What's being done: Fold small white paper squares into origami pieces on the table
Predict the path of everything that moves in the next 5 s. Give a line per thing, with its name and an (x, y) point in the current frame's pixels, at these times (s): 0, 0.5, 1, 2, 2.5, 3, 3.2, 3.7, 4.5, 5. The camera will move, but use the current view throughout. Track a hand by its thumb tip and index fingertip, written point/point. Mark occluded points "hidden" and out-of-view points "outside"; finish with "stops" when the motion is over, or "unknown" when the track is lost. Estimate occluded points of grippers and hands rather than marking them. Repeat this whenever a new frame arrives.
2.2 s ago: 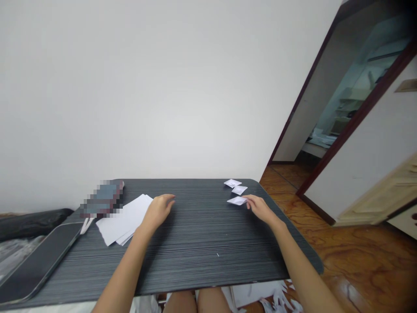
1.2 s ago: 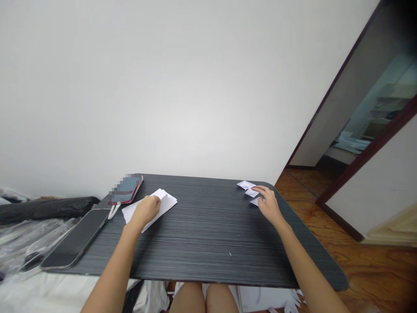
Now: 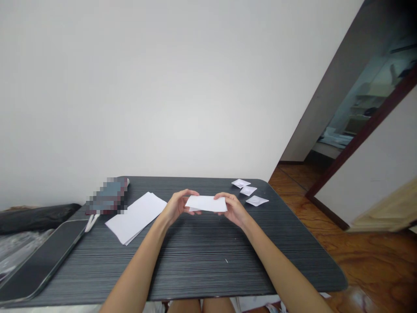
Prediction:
white paper sheet: (207, 203) (208, 199) (210, 212) (215, 213) (215, 212) (209, 205) (207, 204) (201, 200) (211, 204) (217, 208)
left hand: (191, 191)/(199, 195) (199, 201)/(203, 199) (201, 197)/(205, 196) (209, 206)/(212, 205) (205, 200)/(208, 205) (199, 195)/(202, 197) (196, 194)/(199, 195) (189, 191)/(192, 195) (201, 200)/(204, 200) (201, 205)/(206, 205)
right hand: (219, 200)/(215, 199) (231, 198)/(219, 186) (216, 203)/(215, 204) (212, 202)/(213, 201) (220, 193)/(217, 200) (215, 199)/(211, 205) (214, 203)/(210, 208) (219, 206)/(211, 205) (225, 200)/(217, 190) (225, 200)/(219, 204)

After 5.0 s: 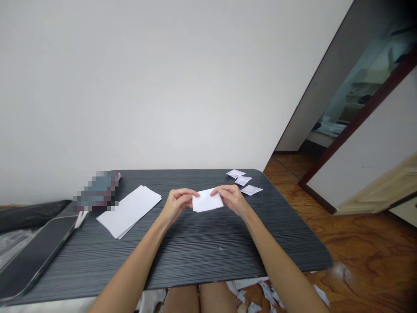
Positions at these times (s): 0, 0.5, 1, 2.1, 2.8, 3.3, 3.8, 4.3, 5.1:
white paper sheet: (207, 200) (208, 198) (207, 190) (205, 204) (212, 199) (212, 203) (207, 200) stops
left hand: (193, 196)/(198, 196) (204, 198)/(204, 195) (205, 198)/(205, 194) (200, 195)/(200, 194) (210, 204)/(207, 209) (203, 196)/(205, 191) (199, 194)/(197, 193) (197, 191)/(201, 195) (199, 193)/(202, 197)
right hand: (218, 191)/(212, 195) (211, 194)/(212, 174) (216, 186)/(215, 185) (209, 194)/(209, 194) (215, 187)/(216, 189) (211, 191)/(208, 190) (206, 196)/(205, 190) (209, 195)/(202, 192) (208, 198)/(202, 195)

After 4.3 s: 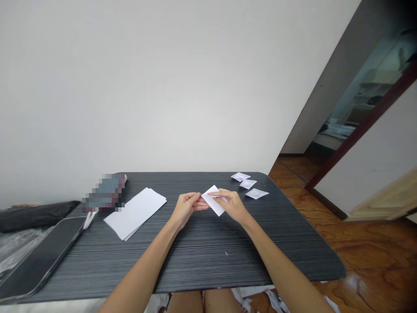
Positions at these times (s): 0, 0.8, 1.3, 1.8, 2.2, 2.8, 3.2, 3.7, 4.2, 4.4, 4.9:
white paper sheet: (214, 201) (215, 201) (216, 203) (216, 205) (216, 205) (216, 205) (212, 199) (211, 207) stops
left hand: (203, 194)/(207, 198) (205, 195)/(208, 200) (207, 199)/(209, 205) (207, 199)/(209, 207) (208, 200)/(207, 209) (210, 201)/(209, 213) (206, 200)/(209, 197) (205, 211)/(207, 216) (203, 208)/(204, 210) (203, 207)/(203, 209) (199, 205)/(199, 209)
right hand: (214, 198)/(208, 195) (214, 201)/(208, 198) (216, 204)/(207, 202) (218, 201)/(207, 202) (213, 203)/(208, 189) (214, 200)/(213, 205) (218, 200)/(212, 200) (214, 214)/(211, 213) (208, 204)/(213, 210) stops

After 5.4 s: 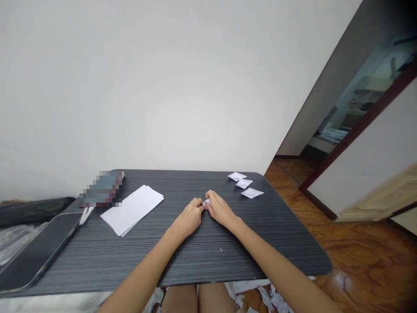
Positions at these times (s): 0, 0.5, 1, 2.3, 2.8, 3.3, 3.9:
white paper sheet: (207, 203) (209, 204) (211, 201) (203, 213) (208, 207) stops
right hand: (207, 202)/(206, 201) (220, 222)/(211, 208) (213, 206)/(206, 196) (201, 217)/(198, 217) (212, 210)/(207, 207) (211, 215)/(206, 213) (209, 215)/(208, 216)

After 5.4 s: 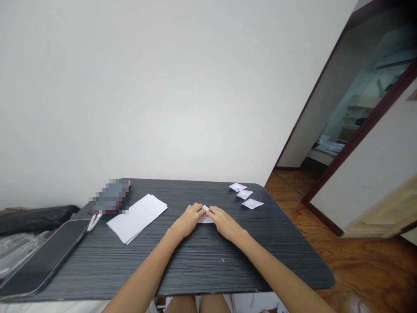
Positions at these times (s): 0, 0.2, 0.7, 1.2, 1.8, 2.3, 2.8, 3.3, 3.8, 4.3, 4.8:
white paper sheet: (205, 215) (207, 215) (205, 214) (206, 214) (205, 212) (206, 212) (206, 213) (210, 207) (207, 206) (208, 200) (209, 201)
left hand: (199, 215)/(205, 218) (197, 220)/(200, 224) (201, 214)/(199, 209) (202, 214)/(203, 217) (197, 212)/(198, 214) (201, 219)/(206, 221) (194, 222)/(196, 223) (209, 210)/(205, 212) (205, 205)/(208, 205) (201, 198)/(205, 197) (206, 199)/(206, 194)
right hand: (215, 218)/(207, 220) (219, 223)/(211, 221) (209, 216)/(210, 209) (214, 212)/(210, 215) (214, 213)/(208, 208) (215, 220)/(208, 220) (225, 227)/(217, 216) (223, 197)/(220, 200) (210, 206)/(205, 207) (214, 200)/(208, 197) (214, 198)/(209, 193)

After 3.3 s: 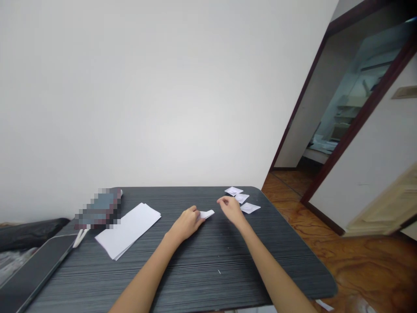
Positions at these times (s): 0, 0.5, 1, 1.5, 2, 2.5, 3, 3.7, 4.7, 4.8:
white paper sheet: (205, 214) (202, 214) (201, 208) (203, 208) (199, 209) (205, 208) (203, 203) (202, 208) (203, 216) (203, 217)
left hand: (204, 218)/(200, 219) (199, 212)/(203, 213) (195, 206)/(199, 204) (199, 206)/(200, 201) (192, 208)/(196, 202) (199, 211)/(203, 201) (202, 210)/(203, 209) (202, 211)/(204, 217) (202, 211)/(206, 216) (202, 212)/(207, 213)
right hand: (219, 203)/(216, 206) (205, 214)/(199, 214) (208, 207)/(202, 204) (207, 205)/(203, 200) (200, 215)/(199, 200) (209, 207)/(203, 202) (210, 205)/(206, 205) (211, 203)/(208, 202) (207, 208)/(204, 207) (207, 210)/(203, 209)

